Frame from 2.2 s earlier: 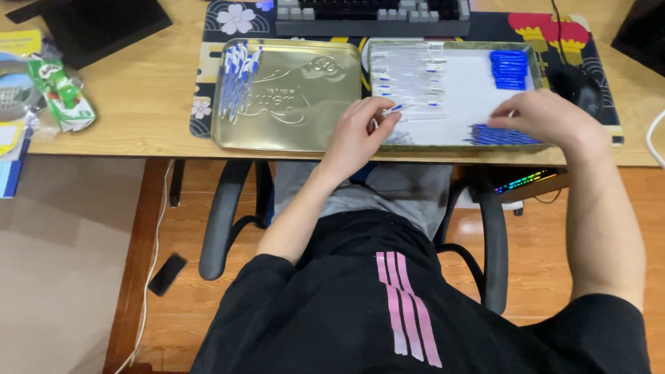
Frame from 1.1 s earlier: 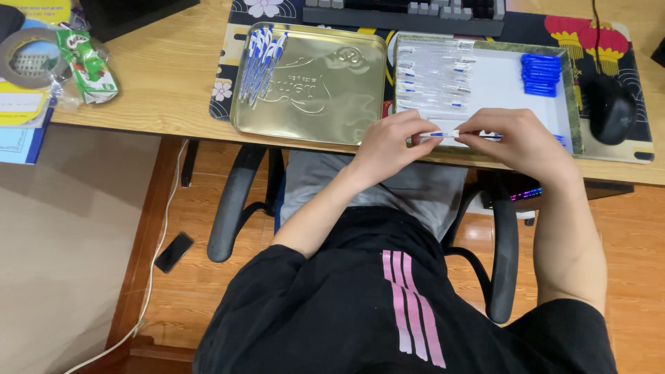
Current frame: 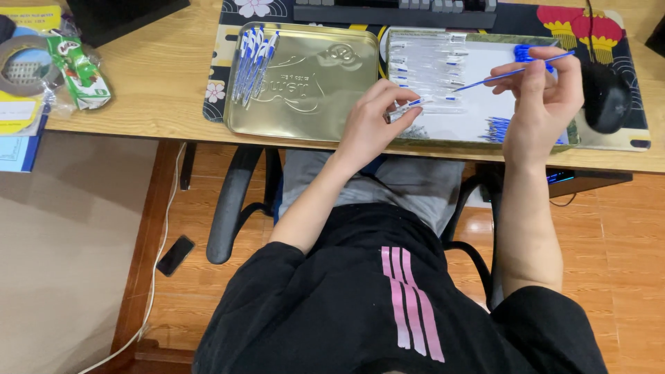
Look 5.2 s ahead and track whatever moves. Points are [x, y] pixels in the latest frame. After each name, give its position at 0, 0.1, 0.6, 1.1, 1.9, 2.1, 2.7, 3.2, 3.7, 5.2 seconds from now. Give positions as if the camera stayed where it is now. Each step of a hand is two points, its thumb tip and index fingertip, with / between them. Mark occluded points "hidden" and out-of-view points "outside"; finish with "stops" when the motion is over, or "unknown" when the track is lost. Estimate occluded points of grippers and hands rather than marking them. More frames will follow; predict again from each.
clear pen barrel with white and blue clip: [403, 109] [404, 109] [408, 108] [396, 113] [397, 112] [401, 115] [413, 125] [412, 127] [406, 125] [406, 108]
thin blue ink refill: [513, 73] [507, 74] [447, 97] hidden hidden hidden hidden hidden hidden hidden
blue pen grip section: hidden hidden hidden hidden [530, 78] [513, 72] [463, 108] [461, 109] [455, 110] [386, 111]
left hand: [417, 110]/[417, 102] [418, 109]/[418, 102] [420, 113]/[420, 99] [409, 115]/[407, 108] [409, 115]/[407, 109] [412, 117]/[413, 109] [425, 125]/[424, 117] [424, 125]/[427, 117] [419, 126]/[420, 118] [405, 113]/[396, 100]
right hand: [539, 57]/[531, 60] [532, 58]/[524, 58] [462, 96]/[447, 86] [519, 89]/[521, 84] [526, 85]/[519, 71] [512, 71]/[512, 66] [476, 102]/[483, 97] [473, 102]/[478, 97] [464, 107]/[466, 102] [433, 134]/[443, 90]

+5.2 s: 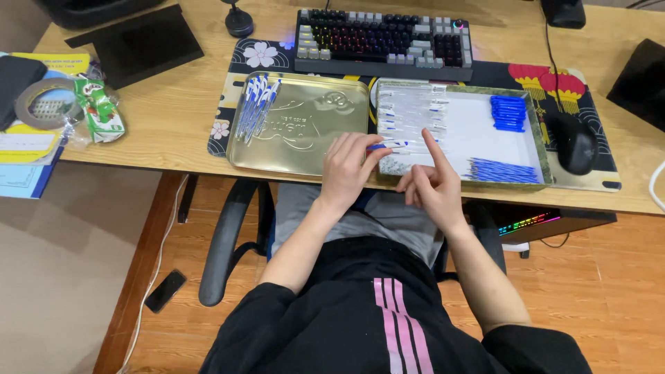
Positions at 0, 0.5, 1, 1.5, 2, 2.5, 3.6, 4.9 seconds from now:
clear pen barrel with white and blue clip: [392, 145] [388, 148] [369, 121] [243, 94] [274, 91] hidden hidden hidden
blue pen grip section: [374, 148] [371, 149] [355, 129] hidden hidden hidden hidden hidden
clear pen barrel with white and blue clip: hidden [415, 154] [415, 154] [415, 154] [415, 154] [416, 151] [393, 136] [391, 139]
left hand: [391, 150]/[382, 139] [388, 152]/[378, 135] [361, 135]/[359, 128] [243, 99]/[239, 96] [275, 97]/[274, 95] [368, 135]/[369, 133] [388, 131]/[383, 122] [394, 147]/[387, 136]
right hand: [417, 169]/[424, 130] [401, 182]/[400, 145] [436, 166]/[441, 132] [481, 155]/[490, 128] [464, 137]/[456, 138] [446, 154]/[444, 147] [411, 167]/[412, 160] [411, 158]/[410, 157]

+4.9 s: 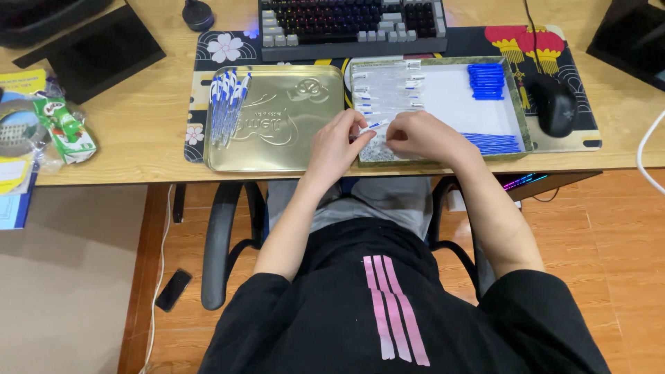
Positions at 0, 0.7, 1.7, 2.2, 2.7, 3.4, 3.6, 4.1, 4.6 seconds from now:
clear pen barrel with white and blue clip: [369, 128] [387, 128] [381, 140] hidden hidden [392, 229] [415, 234] [386, 218] [381, 199]
black computer mouse: [553, 106] [553, 106] [553, 106] [553, 106] [553, 106] [542, 95] [558, 106] [557, 104] [547, 101]
left hand: [372, 137]/[364, 127] [385, 133]/[383, 123] [368, 139]/[376, 120] [267, 199]/[261, 191] [231, 178]/[224, 167] [391, 231]/[386, 229] [417, 240]/[416, 230] [385, 225]/[379, 223] [382, 204]/[379, 208]
right hand: [391, 144]/[390, 143] [400, 136]/[397, 123] [411, 117]/[408, 101] [463, 207]/[476, 189] [461, 183]/[473, 175] [566, 97]/[574, 93] [551, 115]/[584, 94] [549, 118]/[576, 87] [543, 112]/[552, 87]

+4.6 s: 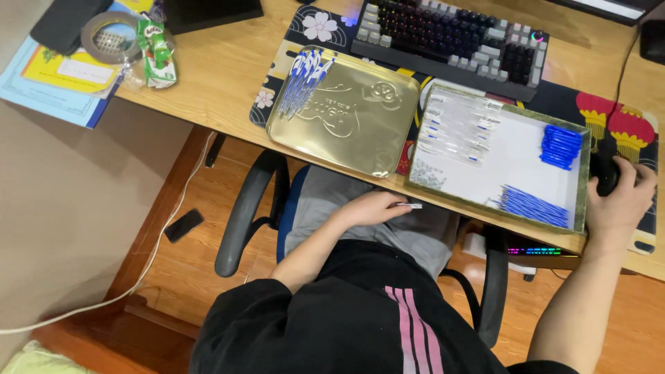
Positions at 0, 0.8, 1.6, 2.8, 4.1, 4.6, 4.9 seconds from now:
clear pen barrel with white and blue clip: [409, 206] [415, 219] [425, 218] [424, 203] [417, 192] stops
left hand: [409, 210]/[404, 213] [415, 221]/[409, 221] [421, 223]/[428, 218] [428, 209]/[432, 204] [420, 200]/[425, 192] stops
right hand: [598, 181]/[617, 159] [540, 157]/[537, 155] [466, 181]/[468, 181] [444, 200]/[444, 196] [500, 206]/[501, 202] [513, 199]/[513, 201] [513, 197]/[514, 201]

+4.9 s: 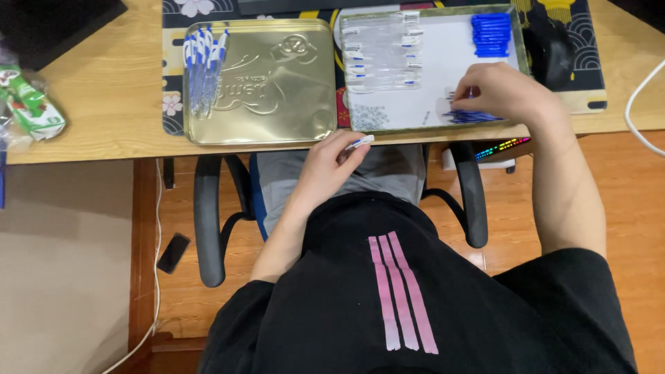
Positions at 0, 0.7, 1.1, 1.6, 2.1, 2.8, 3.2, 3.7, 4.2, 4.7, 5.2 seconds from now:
clear pen barrel with white and blue clip: [359, 142] [354, 153] [347, 153] stops
thin blue ink refill: hidden [444, 140] [413, 126] [408, 118] [402, 125] [403, 130] [390, 133] hidden hidden hidden hidden
right hand: [456, 106]/[459, 109] [436, 115]/[429, 111] [391, 131]/[384, 141] [390, 127]/[385, 127] [379, 134]/[377, 130] [375, 135]/[374, 137] [365, 146]/[365, 137] [415, 99]/[412, 86] [425, 84]/[422, 73] [487, 63]/[487, 58] [481, 64]/[478, 62]

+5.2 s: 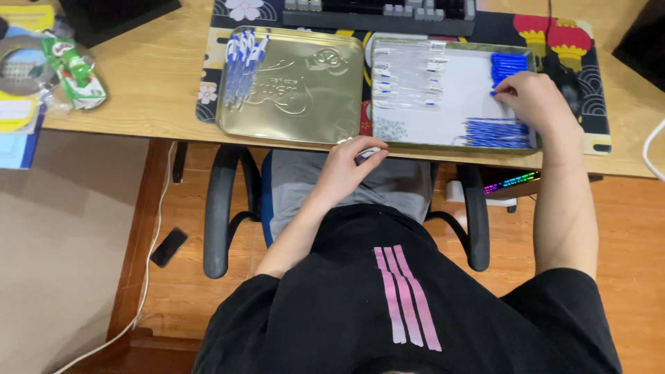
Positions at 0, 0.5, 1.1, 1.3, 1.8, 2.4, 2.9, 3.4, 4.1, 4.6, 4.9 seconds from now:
clear pen barrel with white and blue clip: [368, 153] [369, 158] [374, 157] [370, 154] [373, 153] [378, 155] [380, 159] [336, 146] [317, 125] [340, 124] [334, 149]
blue pen grip section: [498, 93] [445, 124] [401, 148] [397, 148] [394, 148] [396, 151] hidden hidden hidden hidden hidden
left hand: [384, 153]/[385, 149] [387, 155]/[389, 148] [390, 158]/[393, 147] [388, 155]/[390, 145] [385, 153]/[389, 145] [387, 156]/[390, 147] [388, 163]/[393, 147] [346, 143]/[350, 132] [325, 124]/[332, 107] [346, 135]/[351, 119] [345, 138]/[343, 162]
right hand: [499, 95]/[496, 94] [446, 122]/[453, 114] [404, 146]/[411, 139] [399, 147]/[403, 142] [396, 149]/[399, 142] [404, 150]/[404, 142] [397, 156]/[395, 152] unknown

